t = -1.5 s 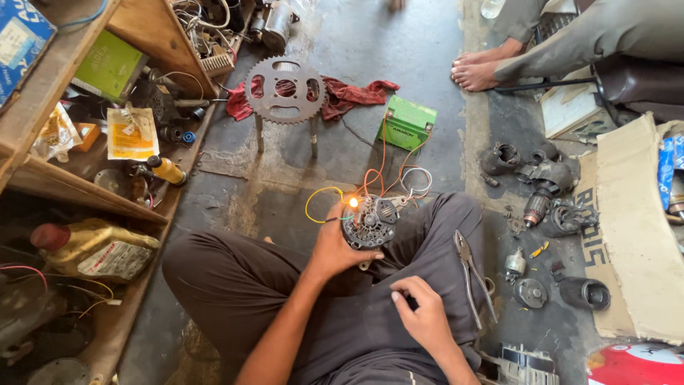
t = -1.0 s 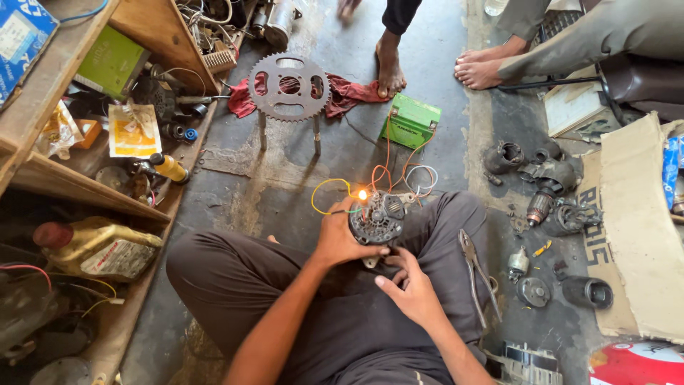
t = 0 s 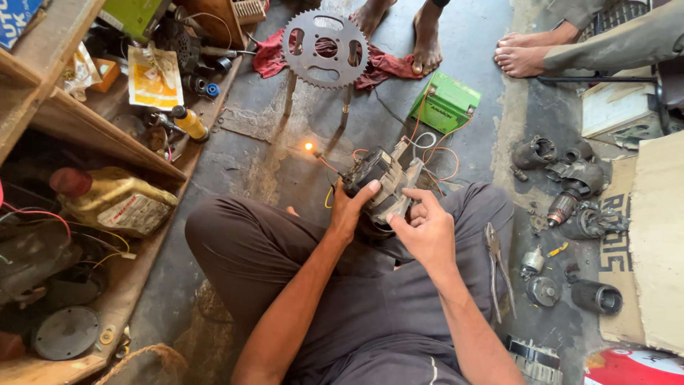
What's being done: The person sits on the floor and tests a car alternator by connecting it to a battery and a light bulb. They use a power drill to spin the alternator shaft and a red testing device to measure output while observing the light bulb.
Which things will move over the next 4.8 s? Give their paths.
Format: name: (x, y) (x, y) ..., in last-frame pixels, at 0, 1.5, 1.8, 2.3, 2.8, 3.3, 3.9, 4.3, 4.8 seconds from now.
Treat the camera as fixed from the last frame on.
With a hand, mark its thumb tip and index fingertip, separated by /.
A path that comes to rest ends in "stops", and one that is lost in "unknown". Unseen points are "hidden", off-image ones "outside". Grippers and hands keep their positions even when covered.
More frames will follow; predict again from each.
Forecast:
car alternator: (382, 186) (368, 185) (375, 189) (398, 203) (398, 211) (393, 211) (383, 198) (383, 183) (382, 176)
left hand: (375, 185)/(368, 171) (339, 173)/(360, 170) (346, 178)/(366, 174) (372, 202)/(366, 181) (383, 212)/(374, 187) (380, 212)/(370, 196) (367, 201)/(360, 187) (365, 187)/(359, 177) (376, 207)/(339, 178)
right hand: (392, 215)/(404, 191) (380, 215)/(403, 188) (385, 221)/(408, 195) (405, 239)/(431, 216) (402, 246)/(429, 227) (402, 247)/(433, 210) (384, 236)/(392, 203) (384, 221)/(388, 191) (481, 258)/(506, 246)

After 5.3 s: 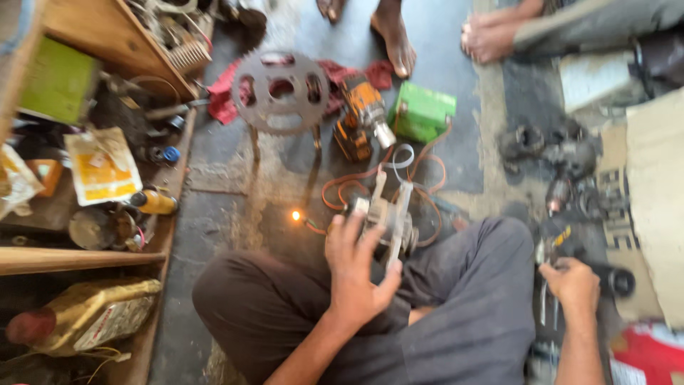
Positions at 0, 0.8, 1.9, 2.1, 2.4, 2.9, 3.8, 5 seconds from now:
metal pliers: (545, 276) hidden hidden hidden (557, 291) (557, 291) (557, 291) hidden
orange test wire with probe: (433, 182) (433, 182) (432, 193) (436, 197) (434, 203) (425, 198) (440, 190) (440, 190)
left hand: (393, 266)/(376, 229) (407, 266)/(392, 223) (397, 250)/(390, 220) (403, 255)/(396, 225) (421, 244)/(418, 221) (574, 378)/(588, 362) (403, 214)/(400, 200) (375, 184)/(373, 172)
right hand: (542, 265)/(559, 260) (365, 140)/(358, 104) (444, 185)/(443, 169) (466, 209)/(461, 198) (452, 212)/(447, 204) (432, 218)/(430, 209) (423, 233)/(416, 212) (523, 101)/(516, 76)

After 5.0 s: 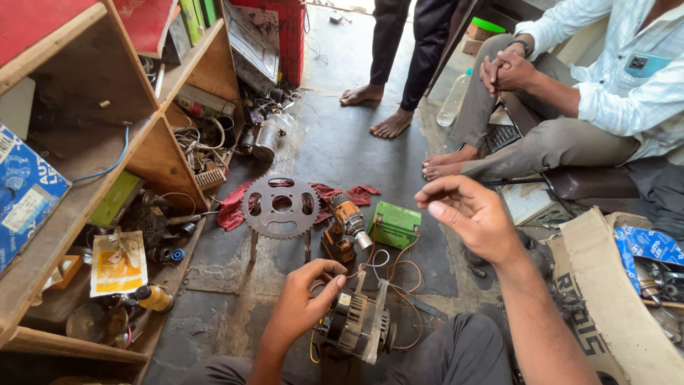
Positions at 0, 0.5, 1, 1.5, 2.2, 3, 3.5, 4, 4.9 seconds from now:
red battery tester: hidden hidden hidden hidden (596, 105) outside (353, 354) (322, 354) (349, 319)
black tester cable clamp: hidden hidden hidden hidden hidden hidden hidden (536, 364) (495, 240)
left hand: (342, 280)/(342, 271) (346, 281)/(344, 272) (337, 278)/(337, 269) (362, 284)/(364, 265) (446, 330)/(446, 295) (359, 326)/(392, 306) (283, 322)/(302, 309) (282, 344)/(293, 336) (318, 340)/(335, 314)
right hand: (434, 210)/(427, 194) (410, 256)/(403, 248) (425, 241)/(417, 220) (547, 94)/(590, 97) (570, 108)/(583, 82) (567, 343)/(567, 321) (528, 366)/(529, 368) (529, 348)/(523, 344) (492, 226)/(481, 245)

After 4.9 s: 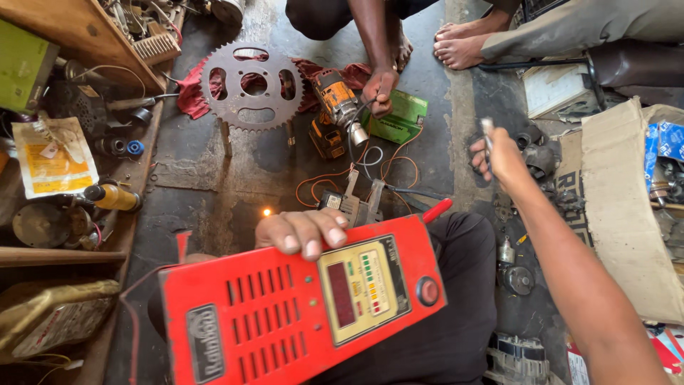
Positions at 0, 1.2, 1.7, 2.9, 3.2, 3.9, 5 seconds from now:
car alternator: (353, 209) (353, 209) hidden (356, 234) (349, 235) (350, 232) (354, 222)
orange cordless power drill: (338, 104) (338, 104) (338, 104) (338, 104) (338, 104) (338, 104) (327, 71)
red battery tester: (305, 303) (337, 258) (377, 270) (449, 187) (412, 205) (409, 198) (409, 198)
black tester cable clamp: (488, 141) (430, 117) stops
orange test wire with probe: (400, 180) (400, 180) (400, 180) (400, 180) (400, 180) (372, 156) (398, 159)
left hand: (270, 281)/(292, 252) (304, 237)/(327, 212) (368, 226)/(376, 195) (361, 217)/(348, 202) (359, 217)/(348, 202) (353, 215)/(347, 200) (357, 212)/(353, 198)
right hand: (490, 124)/(471, 146) (426, 110)/(442, 104) (434, 290)/(406, 195) (476, 196)/(443, 156) (436, 224)/(411, 178) (366, 156)/(359, 146) (305, 113)/(314, 96)

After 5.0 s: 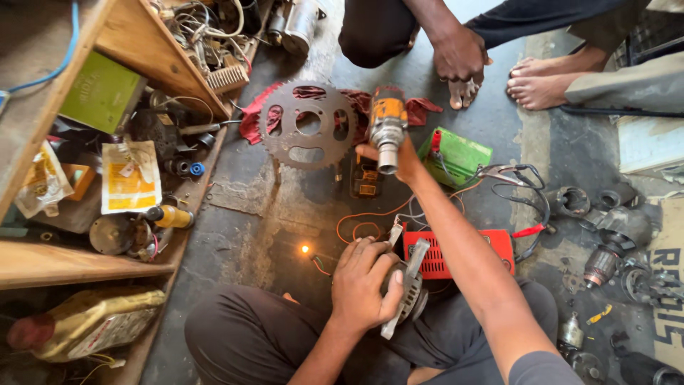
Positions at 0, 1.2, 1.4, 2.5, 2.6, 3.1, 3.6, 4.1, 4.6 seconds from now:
car alternator: (393, 287) (384, 285) (383, 287) (373, 283) (377, 282) (372, 270) (374, 272) (376, 272) (380, 272)
orange cordless power drill: (387, 123) (498, 292) (493, 294) (466, 323) (467, 324) (462, 341) (468, 334) (464, 315) (463, 298)
left hand: (398, 275)/(395, 259) (434, 337)/(431, 282) (432, 333)/(433, 285) (421, 333)/(425, 283) (420, 327)/(420, 274) (409, 275)/(396, 241) (413, 265)/(392, 246) (412, 267)/(393, 247) (419, 263)/(396, 246)
right hand: (358, 152)/(369, 135) (457, 285)/(479, 268) (451, 285)/(479, 271) (447, 325)/(456, 296) (447, 327)/(457, 295) (437, 327)/(440, 305) (439, 323)/(438, 304) (438, 312)/(443, 299) (442, 302)/(445, 287)

